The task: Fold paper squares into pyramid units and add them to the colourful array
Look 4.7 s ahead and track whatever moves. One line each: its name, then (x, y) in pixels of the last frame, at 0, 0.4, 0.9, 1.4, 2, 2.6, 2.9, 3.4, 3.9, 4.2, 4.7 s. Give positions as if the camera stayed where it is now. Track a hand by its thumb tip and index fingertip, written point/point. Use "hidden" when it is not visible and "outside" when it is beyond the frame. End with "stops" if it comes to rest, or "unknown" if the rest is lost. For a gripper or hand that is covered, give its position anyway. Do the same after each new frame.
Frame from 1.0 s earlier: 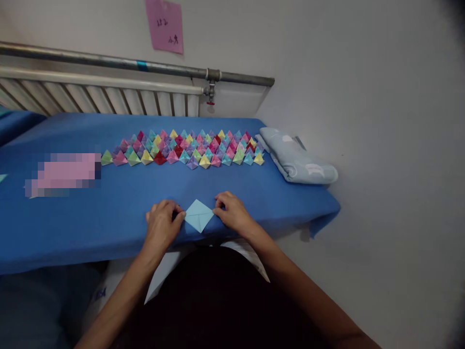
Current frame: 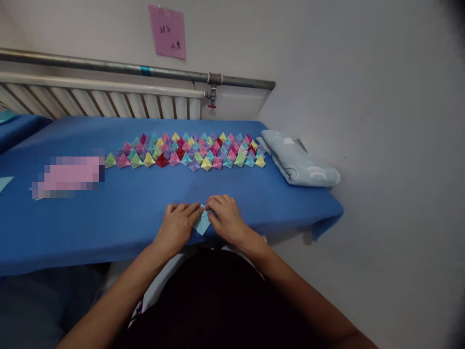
left hand: (190, 217)/(205, 209) (183, 223)/(197, 218) (193, 228)/(195, 219) (191, 222)/(194, 219) (188, 220)/(191, 217) (185, 218)/(188, 219) (185, 217)/(187, 219) (185, 214)/(184, 218) stops
right hand: (212, 213)/(206, 213) (211, 221)/(200, 216) (205, 230)/(201, 217) (202, 227)/(199, 218) (203, 218)/(199, 219) (201, 214)/(199, 216) (201, 214)/(200, 217) (201, 211)/(202, 217) (201, 212)/(203, 217) (202, 212)/(203, 217) (201, 213)/(196, 211)

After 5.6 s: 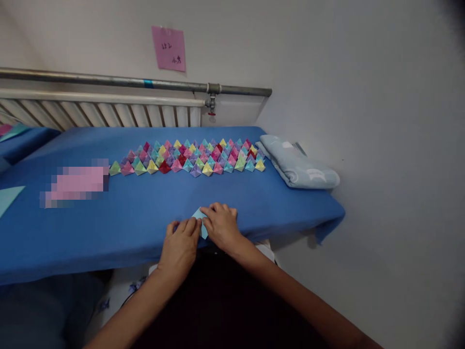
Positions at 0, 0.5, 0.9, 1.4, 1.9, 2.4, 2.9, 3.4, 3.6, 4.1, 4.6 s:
light blue folded paper: (201, 222) (199, 222) (199, 223) (200, 223) (204, 222) (200, 222) (199, 203) (210, 211) (207, 215) (201, 226) (201, 220)
left hand: (188, 232)/(202, 221) (186, 236)/(198, 222) (184, 239)/(197, 222) (185, 236)/(197, 221) (187, 230)/(197, 223) (193, 218)/(201, 211) (198, 210)/(195, 210) (199, 208)/(206, 208) (197, 216)/(205, 216) (191, 233)/(198, 226) (189, 225)/(190, 226)
right hand: (204, 216)/(198, 210) (204, 218)/(198, 210) (200, 216)/(198, 209) (200, 215)/(198, 209) (223, 210)/(217, 202) (225, 210)/(219, 205) (208, 213)/(210, 202) (219, 213)/(211, 210) (215, 216)/(205, 213) (210, 232)/(204, 227) (211, 224)/(210, 227)

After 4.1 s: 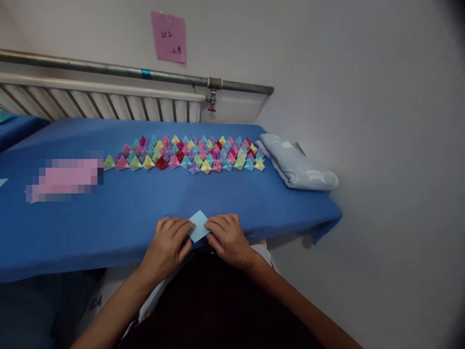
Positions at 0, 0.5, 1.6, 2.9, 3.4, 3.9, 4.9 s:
left hand: (188, 233)/(196, 226) (186, 225)/(188, 225) (189, 216)/(185, 222) (189, 238)/(201, 223) (189, 241)/(202, 224) (193, 241)/(200, 230) (184, 242)/(191, 224)
right hand: (208, 233)/(203, 228) (210, 224)/(208, 227) (210, 221)/(214, 228) (209, 220)/(214, 227) (214, 222)/(216, 223) (199, 230)/(192, 222) (199, 234)/(195, 222)

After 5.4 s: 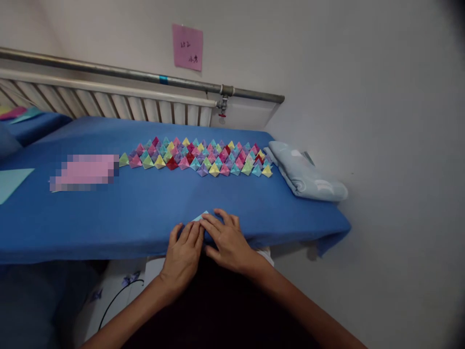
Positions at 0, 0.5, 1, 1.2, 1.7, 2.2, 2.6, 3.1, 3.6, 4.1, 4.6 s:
light blue folded paper: (203, 220) (202, 221) (205, 220) (205, 220) (208, 221) (210, 221) (210, 220) (211, 205) (217, 210) (214, 221) (211, 217)
left hand: (195, 240)/(204, 226) (196, 239)/(205, 225) (190, 240)/(204, 225) (193, 238)/(205, 224) (202, 224)/(205, 219) (203, 221)/(206, 218) (203, 220)/(206, 217) (202, 208)/(205, 209) (219, 210)/(217, 209) (224, 222)/(219, 218) (214, 216)/(212, 218)
right hand: (208, 243)/(200, 220) (213, 244)/(201, 218) (223, 244)/(207, 223) (227, 246)/(214, 226) (227, 242)/(221, 229) (228, 239)/(223, 229) (228, 238)/(223, 230) (232, 224)/(228, 219) (230, 206)/(229, 199) (229, 219)/(219, 210) (224, 214)/(227, 214)

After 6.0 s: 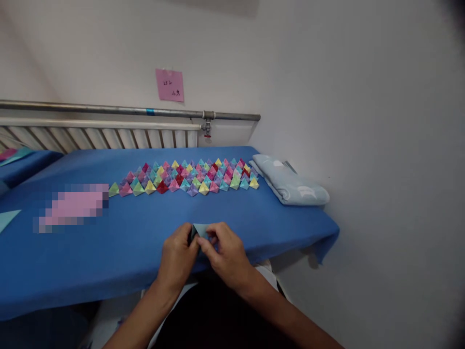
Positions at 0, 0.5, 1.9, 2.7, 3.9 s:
light blue folded paper: (201, 232) (206, 227) (202, 244) (205, 259) (202, 248)
left hand: (197, 234)/(193, 243) (202, 231)/(204, 225) (201, 242)/(193, 239) (207, 253)/(202, 245) (200, 245)/(201, 260)
right hand: (201, 239)/(202, 236) (212, 231)/(204, 226) (219, 251)/(211, 232) (210, 241)/(209, 251) (208, 245)/(210, 254)

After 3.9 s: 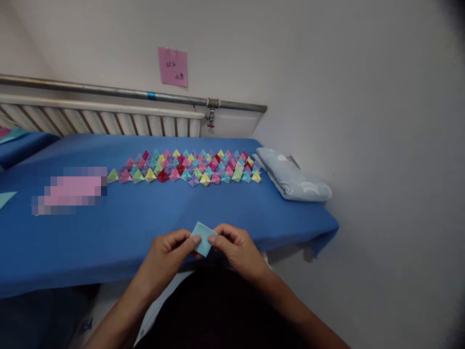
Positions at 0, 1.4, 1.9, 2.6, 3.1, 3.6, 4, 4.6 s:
light blue folded paper: (203, 238) (196, 240) (199, 246) (202, 236) (197, 249) (194, 242) (194, 238) (196, 238)
left hand: (203, 235)/(202, 250) (195, 222)/(189, 239) (200, 229)/(194, 244) (198, 234)/(199, 247) (199, 231)/(198, 242) (192, 223)/(185, 239) (191, 223)/(187, 237) (197, 220)/(191, 231)
right hand: (210, 236)/(212, 245) (197, 252)/(202, 261) (201, 237)/(208, 247) (205, 231)/(210, 242) (202, 239)/(207, 247) (194, 250)/(201, 250) (191, 249)/(198, 254) (202, 242)/(193, 241)

